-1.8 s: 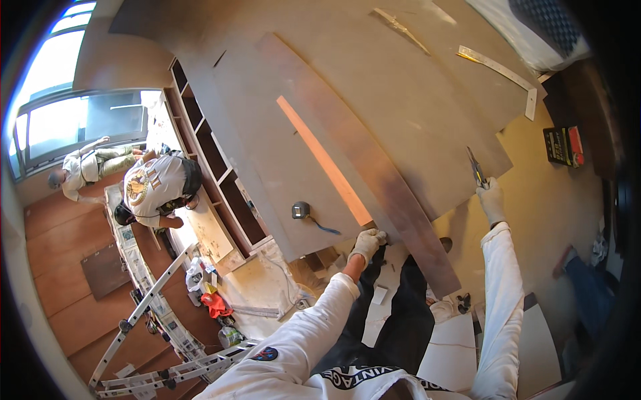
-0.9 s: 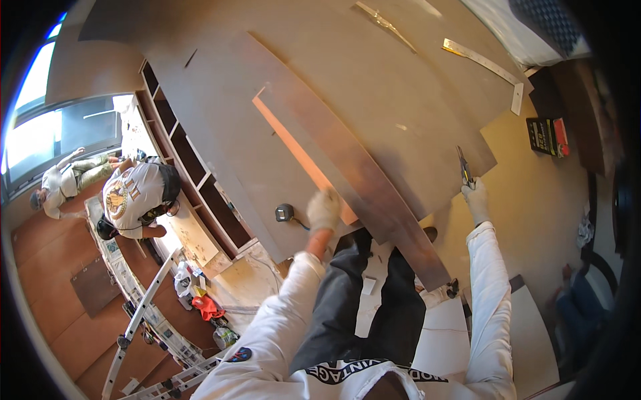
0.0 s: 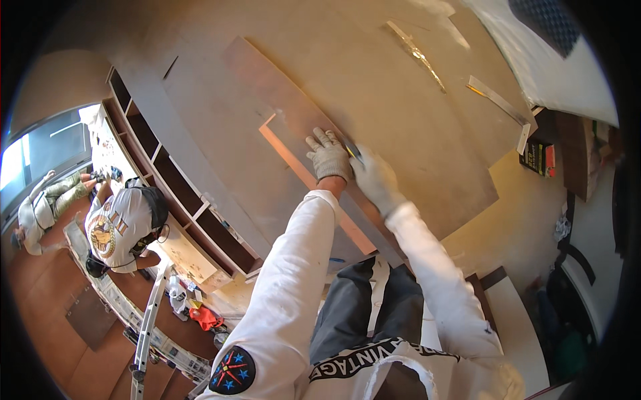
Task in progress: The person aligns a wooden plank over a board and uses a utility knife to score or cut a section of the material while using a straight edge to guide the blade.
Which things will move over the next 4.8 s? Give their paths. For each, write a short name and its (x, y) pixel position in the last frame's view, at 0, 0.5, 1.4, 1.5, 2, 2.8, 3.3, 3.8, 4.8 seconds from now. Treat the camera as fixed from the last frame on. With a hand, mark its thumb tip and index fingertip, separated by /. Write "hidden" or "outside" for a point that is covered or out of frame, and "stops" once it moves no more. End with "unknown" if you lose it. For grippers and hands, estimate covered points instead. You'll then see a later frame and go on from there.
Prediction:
long brown wooden plank: (339, 165) (329, 163) (331, 161) (328, 162) (332, 167) (357, 182) (349, 182) (342, 172) (351, 185)
yellow and black utility knife: (353, 150) (313, 108) (342, 126) (321, 109) (310, 104) (437, 268) (455, 300) (418, 253) (423, 250)
left hand: (341, 159)/(327, 130) (341, 152)/(325, 137) (340, 165)/(324, 133) (341, 160)/(321, 133) (348, 159)/(312, 136) (343, 174)/(324, 130) (337, 171)/(314, 128) (364, 233)/(350, 223) (354, 188)/(325, 161)
right hand: (354, 159)/(357, 142) (321, 117)/(322, 107) (346, 136)/(352, 136) (326, 119)/(333, 117) (314, 113)/(318, 116) (442, 284)/(441, 279) (451, 314)/(456, 306) (413, 263)/(415, 259) (427, 253)/(428, 249)

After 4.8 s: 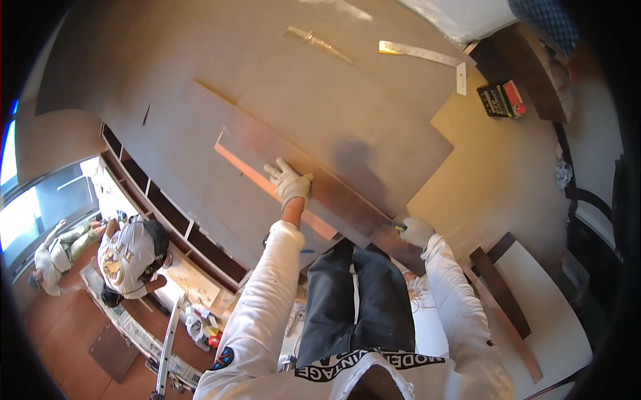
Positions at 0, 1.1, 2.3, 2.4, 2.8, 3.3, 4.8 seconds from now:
long brown wooden plank: (306, 175) (307, 176) (306, 177) (307, 176) (303, 176) (303, 172) (279, 188)
yellow and black utility knife: (399, 226) (391, 99) (379, 130) (380, 132) (410, 146) (441, 68) (398, 212)
wide gray-brown laminate sheet: (348, 122) (344, 127) (325, 125) (324, 124) (328, 111) (382, 85) (344, 113)
left hand: (308, 176)/(276, 157) (308, 153)/(269, 152) (307, 160)/(273, 156) (310, 162)/(275, 154) (307, 159)/(272, 156) (320, 157)/(280, 161) (281, 169)/(249, 174)
right hand: (403, 228)/(405, 224) (401, 111)/(404, 109) (395, 134)/(396, 134) (396, 136)/(397, 135) (424, 150)/(422, 143) (448, 83)/(447, 81) (385, 227)/(385, 226)

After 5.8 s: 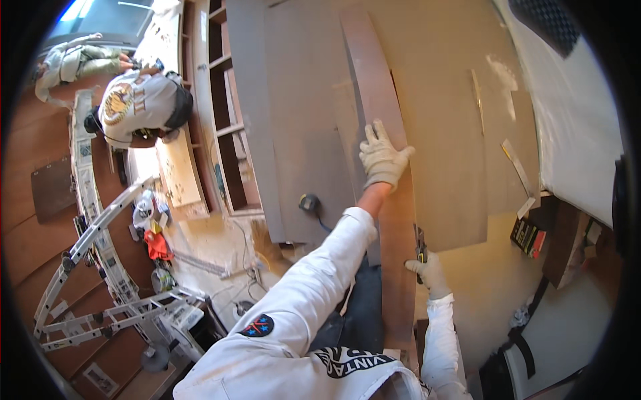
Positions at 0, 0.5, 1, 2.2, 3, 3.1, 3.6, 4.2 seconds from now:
long brown wooden plank: (391, 165) (405, 168) (411, 168) (378, 175) (369, 144) (373, 168) (367, 173) (388, 186)
yellow and black utility knife: (421, 250) (435, 243) (438, 243) (404, 239) (385, 228) (383, 239) (400, 244) (442, 262)
wide gray-brown laminate sheet: (444, 155) (444, 155) (444, 155) (444, 155) (444, 155) (444, 155) (444, 155) (453, 179)
narrow gray-brown laminate strip: (353, 160) (359, 170) (372, 168) (261, 154) (260, 147) stops
left hand: (407, 150)/(372, 120) (367, 178)/(341, 179) (354, 151)/(357, 152) (242, 162)/(235, 155) (359, 182)/(354, 175) (368, 196)/(364, 189) (360, 189)/(356, 181) (404, 223)/(395, 217)
right hand: (407, 265)/(414, 257) (422, 255)/(423, 245) (424, 254)/(424, 245) (391, 246)/(397, 236) (382, 238)/(393, 228) (382, 244)/(392, 232) (394, 248)/(406, 240) (436, 256)/(440, 252)

